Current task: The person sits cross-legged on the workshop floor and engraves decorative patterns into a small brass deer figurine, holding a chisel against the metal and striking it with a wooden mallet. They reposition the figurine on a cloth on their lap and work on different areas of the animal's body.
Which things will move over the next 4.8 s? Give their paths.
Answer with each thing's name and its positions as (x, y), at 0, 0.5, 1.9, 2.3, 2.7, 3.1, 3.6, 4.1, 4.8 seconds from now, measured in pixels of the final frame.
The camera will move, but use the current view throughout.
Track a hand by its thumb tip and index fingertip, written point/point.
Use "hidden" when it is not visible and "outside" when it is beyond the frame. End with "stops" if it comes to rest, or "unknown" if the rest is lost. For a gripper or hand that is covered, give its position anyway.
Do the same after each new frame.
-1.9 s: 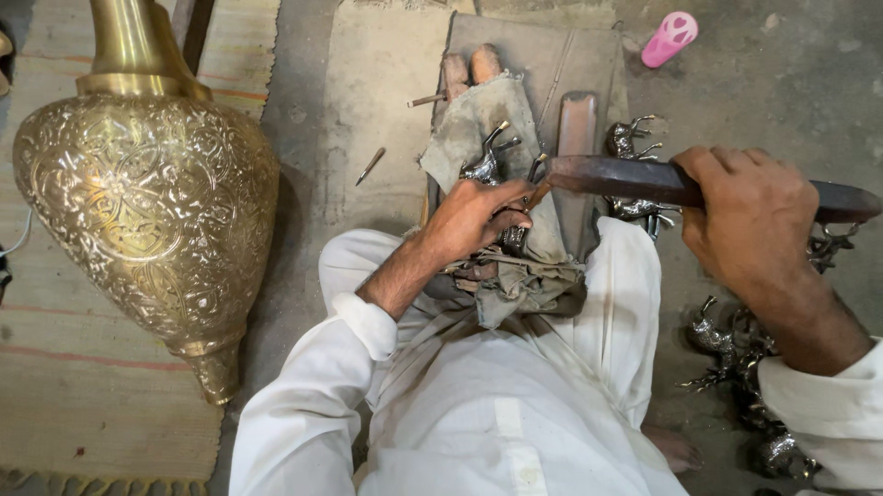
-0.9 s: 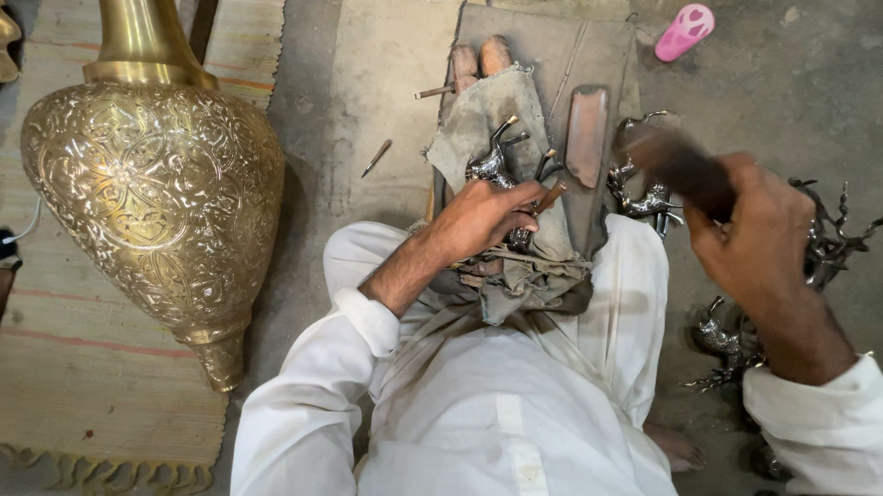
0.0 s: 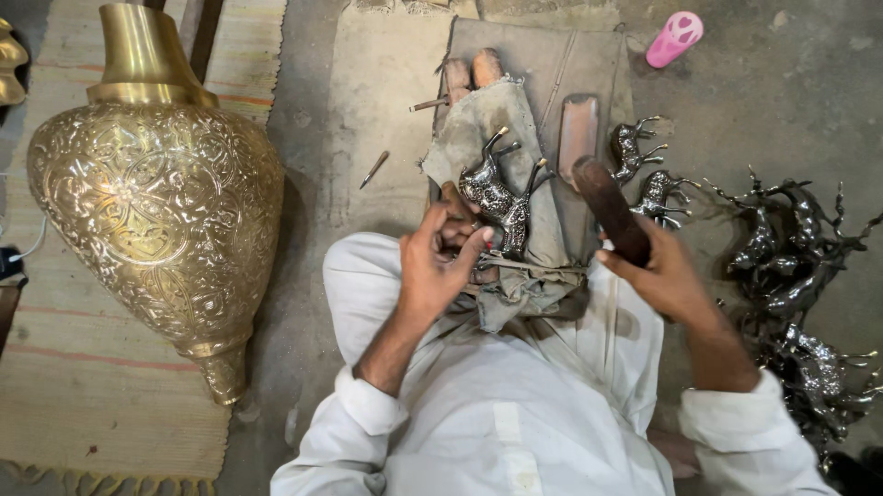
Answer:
dark wooden mallet stick: (621, 227) (562, 180) (735, 207) (725, 214) (724, 204) (628, 249) (581, 260) (608, 148) (551, 140)
small engraving chisel: (464, 215) (463, 178) (517, 214) (519, 213) (520, 211) (402, 209) (445, 220) (499, 219) (455, 196)
grey-green rag: (499, 203) (499, 203) (499, 203) (499, 203) (499, 203) (499, 203) (499, 203) (525, 227) (517, 225)
grey cord loop: (513, 266) (513, 266) (513, 266) (513, 266) (513, 266) (513, 266) (503, 254) (524, 208) (500, 197)
left hand: (487, 230)/(471, 212) (483, 185)/(466, 168) (522, 226)/(525, 218) (518, 227)/(536, 205) (524, 223)/(531, 209) (417, 205)/(419, 206) (452, 239)/(459, 228) (513, 259)/(494, 213) (475, 224)/(454, 206)
right hand: (596, 252)/(605, 225) (526, 188)/(528, 180) (707, 204)/(687, 185) (713, 203)/(693, 191) (714, 210)/(694, 182) (592, 265)/(602, 249) (561, 286)/(586, 272) (553, 158)/(579, 167) (511, 172)/(537, 158)

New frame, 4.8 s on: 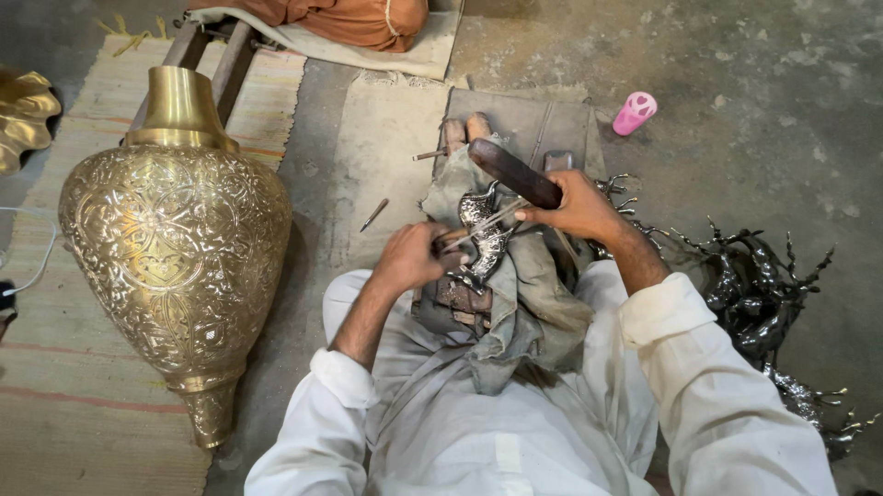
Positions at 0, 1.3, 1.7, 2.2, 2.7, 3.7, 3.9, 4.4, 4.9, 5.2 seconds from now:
dark wooden mallet stick: (535, 186) (570, 224) (583, 240) (630, 255) (627, 255) (674, 233) stops
small engraving chisel: (450, 237) hidden (489, 218) (453, 230) (498, 245) (504, 258) stops
engraved metal deer figurine: (484, 234) (498, 238) (501, 245) (497, 233) stops
left hand: (468, 262)/(448, 246) (459, 232)/(445, 203) (484, 236)/(486, 209) (479, 252)/(468, 227) (509, 260)/(501, 243) (512, 270)/(511, 255) (519, 267)/(511, 250) (512, 271)/(506, 251) (513, 271)/(502, 257) (507, 275)/(503, 259)
right hand: (501, 213)/(523, 203) (528, 244)/(529, 229) (544, 263)/(545, 242) (614, 255)/(597, 248) (621, 282)/(628, 243) (665, 246)/(635, 213) (669, 245)/(646, 212) (674, 246)/(652, 214) (670, 255)/(651, 217) (660, 243)/(641, 212)

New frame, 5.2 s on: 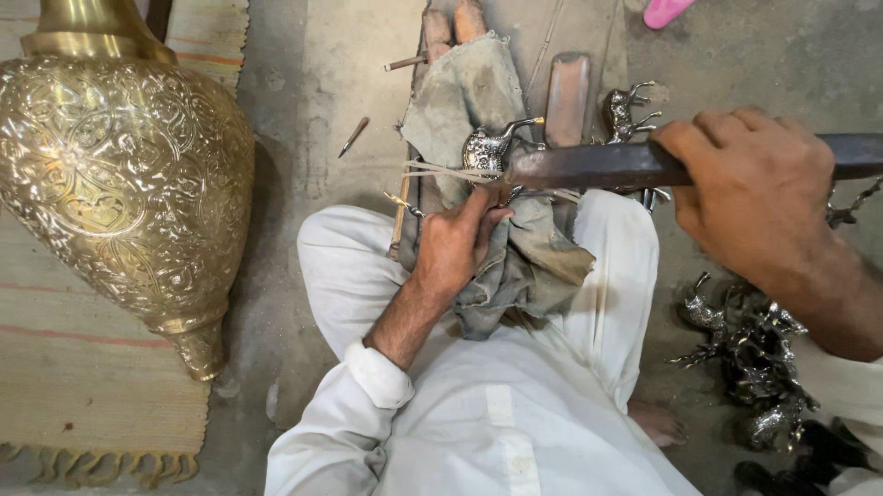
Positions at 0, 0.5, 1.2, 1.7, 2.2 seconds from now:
dark wooden mallet stick: (704, 161) (703, 168) (696, 183) (694, 190) (691, 195)
small engraving chisel: (502, 193) (504, 196) (502, 211) (503, 215) (499, 222)
left hand: (501, 212)/(496, 195) (494, 216)/(498, 190) (489, 225)/(500, 201) (484, 230)/(501, 203) (477, 238)/(501, 210)
right hand: (683, 177)/(666, 138) (686, 185)/(673, 144) (686, 190)/(673, 160) (682, 197)/(671, 166) (684, 206)/(675, 178)

